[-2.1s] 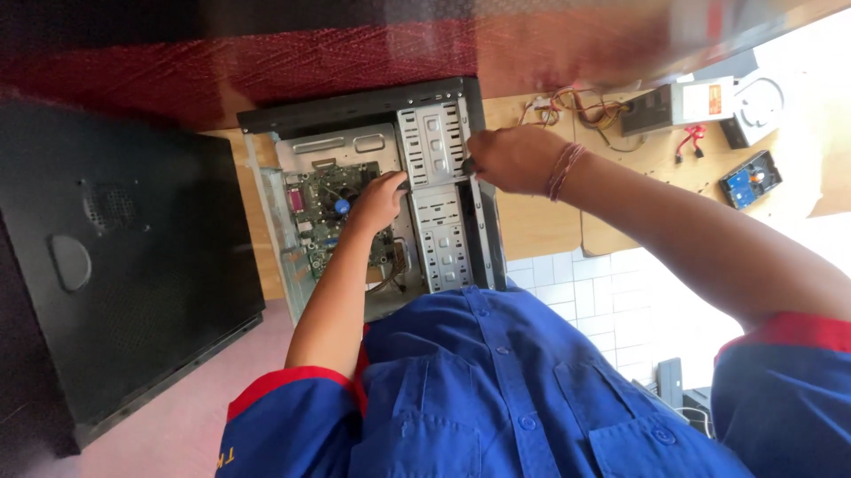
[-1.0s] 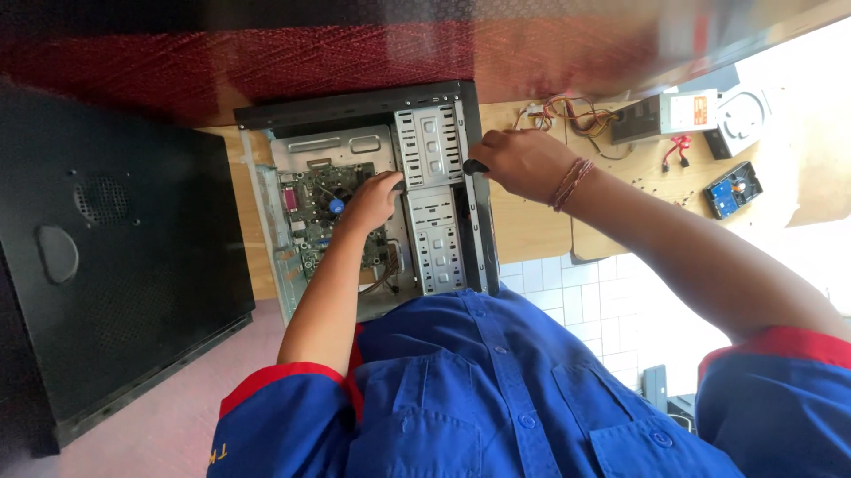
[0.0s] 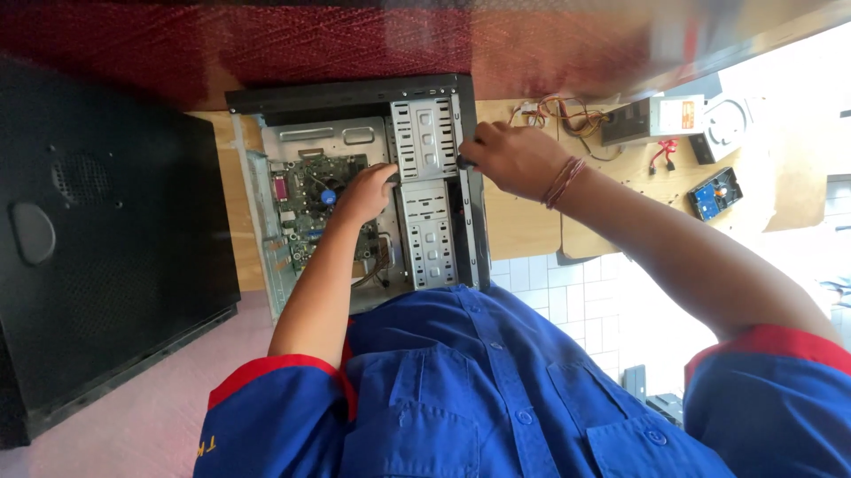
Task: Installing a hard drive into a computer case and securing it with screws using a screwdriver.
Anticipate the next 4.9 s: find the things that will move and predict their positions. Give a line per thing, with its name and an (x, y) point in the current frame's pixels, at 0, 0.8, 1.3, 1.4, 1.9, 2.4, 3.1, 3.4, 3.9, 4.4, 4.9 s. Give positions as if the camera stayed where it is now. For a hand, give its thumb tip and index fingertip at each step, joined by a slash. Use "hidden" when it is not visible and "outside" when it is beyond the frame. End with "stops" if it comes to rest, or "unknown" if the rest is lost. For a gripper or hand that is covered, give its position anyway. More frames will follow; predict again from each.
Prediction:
right hand: (478, 169)/(473, 153) (473, 149)/(501, 145) (476, 165)/(476, 157) (475, 164)/(478, 158) (465, 141)/(497, 161) (484, 164)/(474, 142) (467, 145)/(503, 152) (478, 178)/(481, 143) (481, 175)/(475, 152) (454, 148)/(492, 159) (477, 171)/(465, 147)

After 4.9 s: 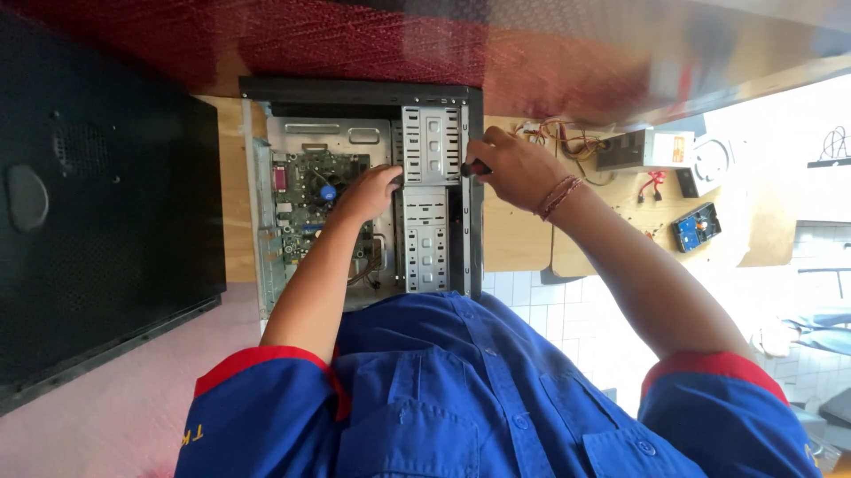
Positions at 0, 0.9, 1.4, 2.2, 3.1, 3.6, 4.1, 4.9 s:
black-handled screwdriver: (469, 169) (479, 172) (481, 167) (473, 172) (473, 170) (470, 174) (475, 171) (450, 172)
right hand: (483, 181)/(473, 156) (492, 187)/(484, 158) (490, 174)/(498, 158) (497, 180)/(491, 165) (486, 179)/(491, 163) (486, 184)/(484, 164) (488, 180)/(487, 164) (468, 172)/(475, 176)

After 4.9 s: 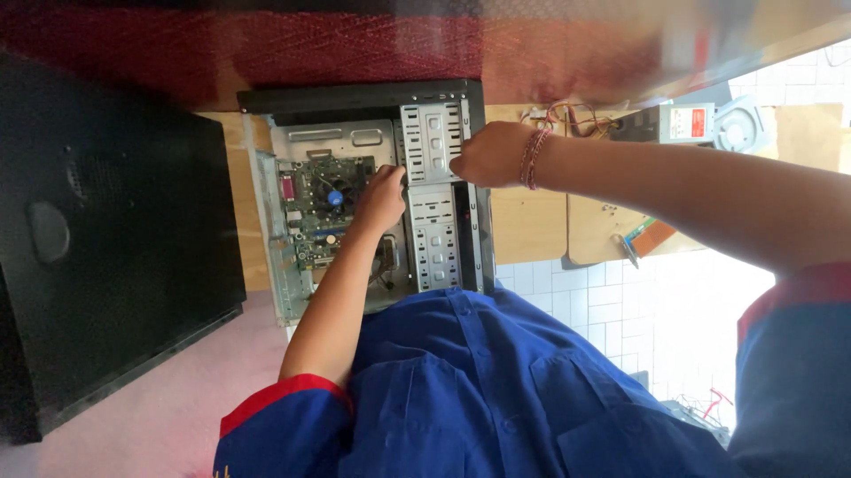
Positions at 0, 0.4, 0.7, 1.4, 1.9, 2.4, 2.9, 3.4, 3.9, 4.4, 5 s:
black-handled screwdriver: (455, 169) (462, 166) (466, 169) (467, 169) (542, 146) (593, 235) (592, 239) (532, 199) (521, 197) (536, 217) (458, 245)
left hand: (404, 187)/(406, 171) (399, 189)/(404, 169) (401, 187)/(404, 171) (410, 195)/(401, 173) (418, 241)/(382, 198) (413, 242)/(389, 229) (411, 243)/(397, 232) (413, 237)/(400, 234) (416, 239)/(407, 234) (415, 247)/(411, 230) (440, 260)/(444, 254)
right hand: (473, 167)/(481, 170) (476, 169)/(490, 174) (478, 173)/(485, 174) (473, 176)/(483, 165) (552, 166)/(555, 139) (597, 247)/(604, 238) (588, 255)/(590, 245) (530, 209)/(535, 205) (520, 204)/(526, 202) (517, 219)/(523, 219) (437, 259)/(445, 262)

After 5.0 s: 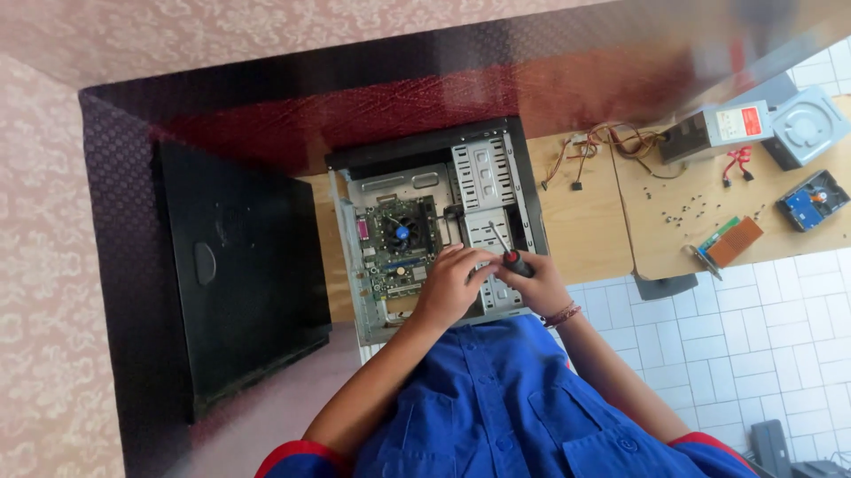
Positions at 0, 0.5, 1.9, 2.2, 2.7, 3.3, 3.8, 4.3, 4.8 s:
black-handled screwdriver: (512, 256) (546, 261) (567, 255) (570, 255) (559, 250) (577, 205) (536, 188) (517, 188) (514, 188)
left hand: (496, 266)/(499, 260) (527, 278)/(531, 277) (485, 231)/(489, 222) (497, 233)/(495, 224) (493, 224)/(487, 210) (468, 212)/(456, 199) (468, 211)/(461, 204) stops
right hand: (494, 271)/(502, 273) (524, 284)/(525, 282) (576, 266)/(569, 259) (582, 268)/(571, 263) (571, 264)/(558, 256) (595, 224)/(599, 203) (545, 193)/(554, 174) (525, 189)/(529, 171) (525, 190)/(524, 172)

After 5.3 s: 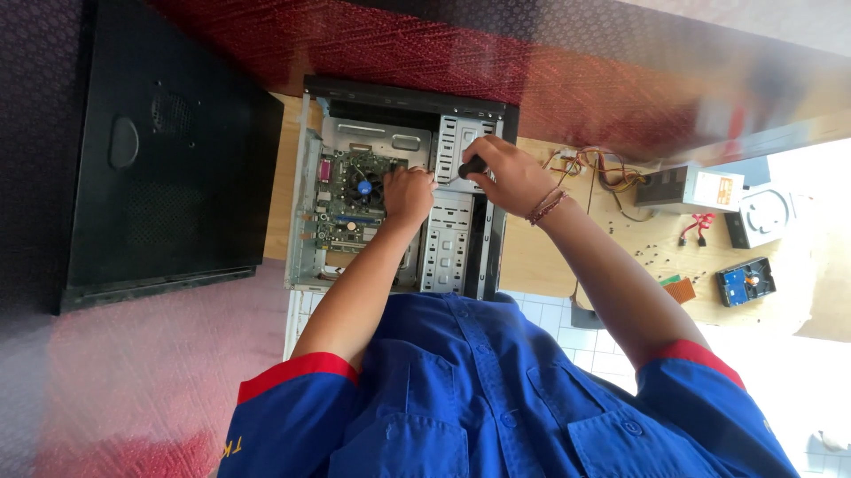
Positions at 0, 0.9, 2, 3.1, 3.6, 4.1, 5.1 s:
left hand: (439, 182)/(431, 188) (435, 183)/(430, 184) (423, 178)/(437, 169) (437, 177)/(434, 175) (442, 176)/(432, 183) (439, 177)/(429, 186) (436, 175)/(426, 187)
right hand: (470, 176)/(468, 159) (457, 178)/(454, 164) (471, 180)/(467, 160) (461, 148)/(488, 159) (468, 177)/(459, 154) (461, 142)/(482, 172) (455, 169)/(459, 169)

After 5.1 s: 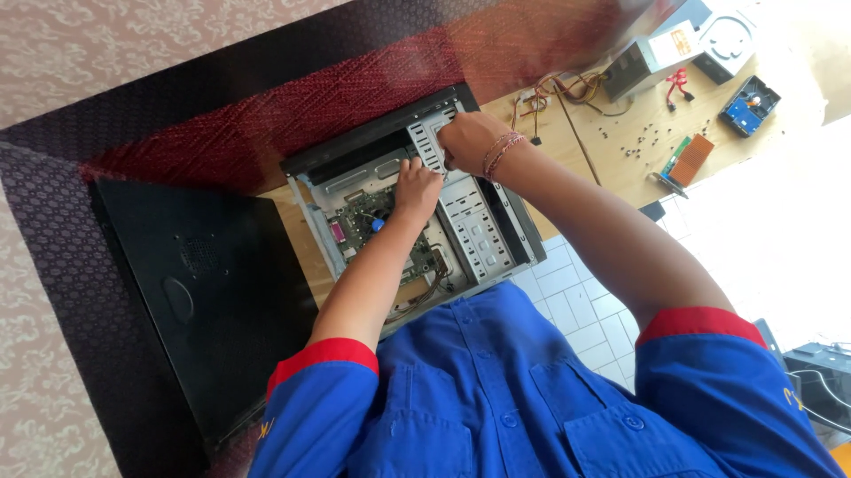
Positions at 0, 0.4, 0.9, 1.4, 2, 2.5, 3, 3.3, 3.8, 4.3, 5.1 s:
right hand: (451, 158)/(453, 156) (444, 132)/(459, 147) (445, 152)/(436, 147) (436, 159)/(443, 139) (456, 161)/(445, 139) (457, 155)/(460, 151) (449, 164)/(454, 135) (462, 160)/(450, 144) (458, 151)/(467, 147) (440, 163)/(434, 140) (438, 141)/(460, 144)

